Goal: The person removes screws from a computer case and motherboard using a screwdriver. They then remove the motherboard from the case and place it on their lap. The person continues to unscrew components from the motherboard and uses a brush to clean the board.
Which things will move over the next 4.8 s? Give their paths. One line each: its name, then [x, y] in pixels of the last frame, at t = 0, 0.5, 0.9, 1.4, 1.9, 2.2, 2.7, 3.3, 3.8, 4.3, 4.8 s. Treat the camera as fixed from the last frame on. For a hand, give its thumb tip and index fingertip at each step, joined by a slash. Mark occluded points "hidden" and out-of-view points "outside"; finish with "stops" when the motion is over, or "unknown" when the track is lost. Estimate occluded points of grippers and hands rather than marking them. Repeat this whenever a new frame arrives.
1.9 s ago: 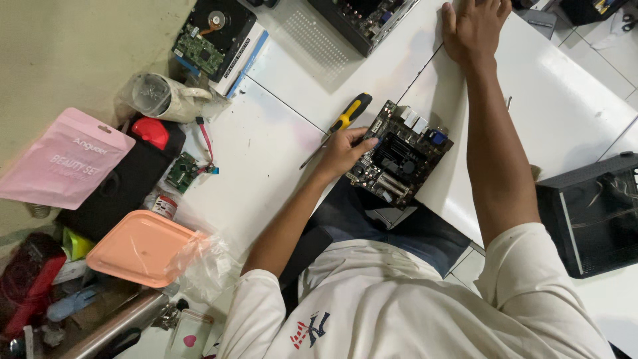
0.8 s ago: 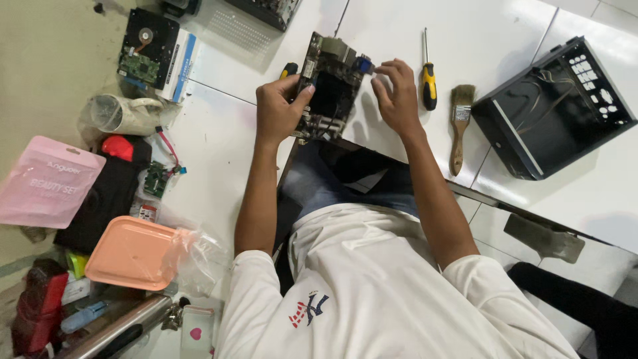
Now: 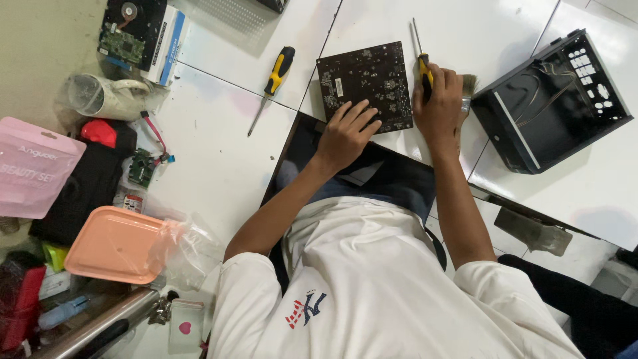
yellow and black screwdriver: [272, 87] [272, 87] [278, 79] [372, 87] [368, 45] [356, 50] [353, 51] [371, 36] [354, 41] [376, 28] [399, 14]
yellow and black screwdriver: [424, 65] [426, 66] [420, 66] [396, 56] [378, 94] stops
left hand: [372, 126]/[378, 122] [365, 89]/[352, 53] [287, 89]/[276, 58] [376, 99]/[344, 25] [340, 73]/[338, 52] [350, 83]/[354, 66] [351, 83]/[352, 63] [340, 54]/[345, 45] [342, 50]/[347, 42] [351, 71]/[360, 60] [352, 64]/[342, 33]
right hand: [422, 80]/[429, 64] [428, 82]/[436, 74] [422, 80]/[426, 77] [382, 82]/[398, 42] [378, 26]/[390, 11] [367, 28]/[379, 11] [365, 33]/[374, 23] [375, 26]/[391, 15] [384, 39]/[366, 33] [366, 43]/[365, 47] [431, 27]/[442, 5]

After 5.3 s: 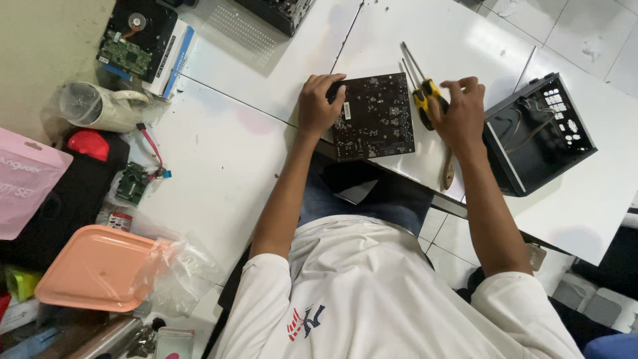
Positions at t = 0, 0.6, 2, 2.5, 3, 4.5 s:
yellow and black screwdriver: [428, 86] [427, 104] stops
yellow and black screwdriver: [419, 99] [420, 101] [372, 80] [369, 81] [377, 73] [373, 80]
left hand: [345, 85]/[347, 75] [346, 88]/[347, 79] [354, 96]/[358, 96] [354, 96]/[358, 95] [352, 91]/[359, 89] [375, 94]/[374, 85]
right hand: [430, 105]/[444, 90] [426, 117]/[436, 104] [375, 73]/[386, 63] [376, 73]/[386, 64] [382, 79]/[384, 68] [370, 60]/[389, 58]

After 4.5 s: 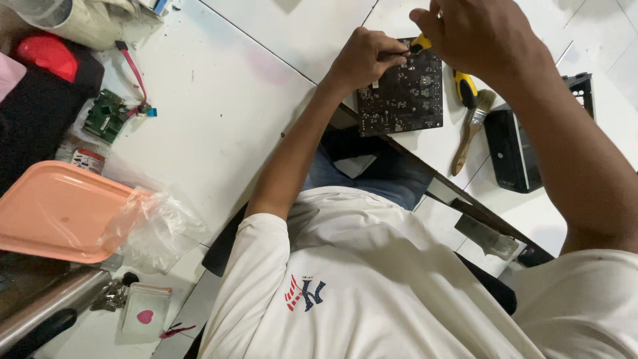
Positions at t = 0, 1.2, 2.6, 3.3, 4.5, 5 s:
yellow and black screwdriver: [421, 44] [413, 45] [408, 51] [392, 10] outside [426, 17]
left hand: [407, 62]/[409, 52] [405, 60]/[405, 53] [408, 72]/[388, 62] [396, 41]/[396, 27] [346, 2]/outside [412, 51]/[416, 48]
right hand: [420, 19]/[442, 21] [412, 24]/[429, 16] [406, 33]/[423, 9] [406, 56]/[404, 47] [372, 18]/[376, 19] [411, 25]/[420, 16]

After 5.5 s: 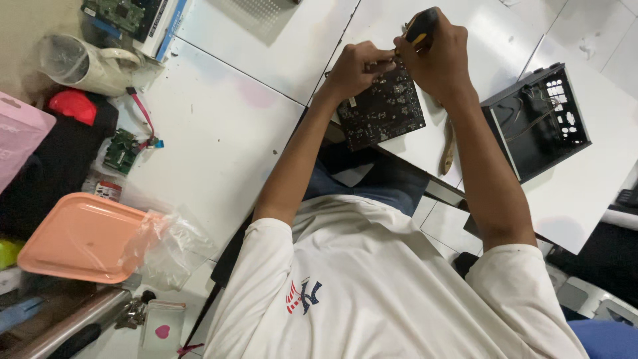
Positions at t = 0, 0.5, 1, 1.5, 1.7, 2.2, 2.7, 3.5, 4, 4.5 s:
yellow and black screwdriver: [411, 42] [409, 47] [416, 44] [416, 48] [416, 48] [416, 46] [415, 48] [405, 64] [402, 59] [406, 51]
left hand: [393, 69]/[398, 56] [393, 71]/[397, 59] [397, 70]/[401, 58] [397, 73]/[401, 62] [397, 73]/[402, 62] [397, 73]/[401, 62] [398, 73]/[401, 62] [399, 76]/[400, 67] [396, 74]/[398, 68] [402, 74]/[390, 72]
right hand: [397, 39]/[412, 32] [395, 42]/[413, 32] [401, 38]/[420, 29] [401, 44]/[422, 34] [401, 44]/[423, 35] [400, 39]/[427, 37] [399, 42]/[424, 36] [407, 49]/[421, 50] [417, 65]/[399, 61] [415, 51]/[412, 41]

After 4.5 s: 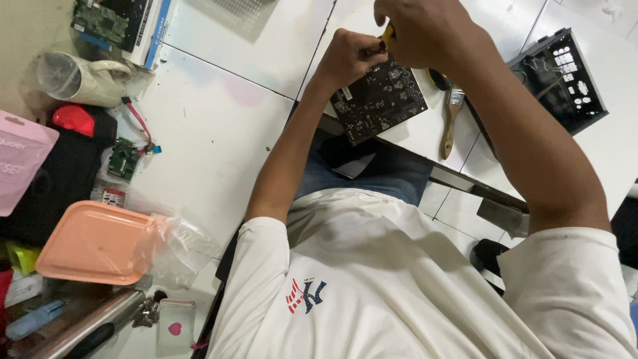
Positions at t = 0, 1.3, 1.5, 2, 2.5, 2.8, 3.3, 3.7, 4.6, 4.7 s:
small dark motherboard: [377, 94] [376, 95] [377, 92] [367, 90] [369, 89] [367, 90] [367, 91] [367, 91] [363, 88] [358, 88]
yellow and black screwdriver: [387, 35] [383, 28] [384, 37] [322, 10] [295, 25] [295, 23] [296, 23] [296, 21] [291, 16] [318, 26]
left hand: [387, 59]/[374, 58] [387, 60]/[372, 54] [390, 61]/[369, 57] [340, 36]/[332, 30] [310, 48]/[309, 43] [311, 47]/[310, 42] [311, 46]/[310, 40] [311, 47]/[311, 40] [307, 41]/[312, 33] [326, 55]/[330, 46]
right hand: [395, 34]/[391, 24] [375, 37]/[389, 25] [388, 49]/[374, 28] [366, 70]/[372, 61] [377, 65]/[369, 64] [367, 69]/[372, 63] [374, 70]/[370, 59] [369, 65]/[368, 64] [373, 35]/[373, 28] [371, 46]/[374, 25]

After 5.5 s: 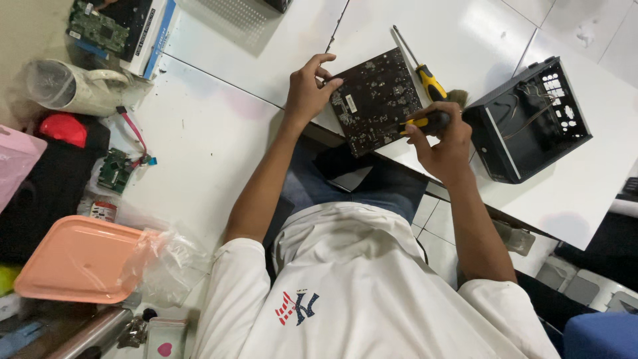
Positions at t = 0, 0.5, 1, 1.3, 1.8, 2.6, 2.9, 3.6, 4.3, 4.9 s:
yellow and black screwdriver: [414, 124] [407, 113] [406, 113] [405, 112] [389, 115] [383, 117] [385, 119] [386, 111] [398, 110] [390, 112]
left hand: [340, 84]/[336, 61] [339, 78]/[335, 58] [339, 77]/[335, 58] [339, 77]/[336, 57] [353, 94]/[342, 58] [356, 94]/[344, 54] [356, 93]/[344, 53] [382, 117]/[370, 119] [391, 125]/[388, 120] [388, 122]/[375, 118]
right hand: [408, 125]/[427, 112] [404, 114]/[423, 103] [403, 113]/[422, 102] [401, 112]/[420, 102] [379, 118]/[395, 108] [380, 122]/[382, 112] [386, 114]/[397, 110] [391, 116]/[377, 113] [390, 118]/[388, 95] [385, 111]/[378, 107]

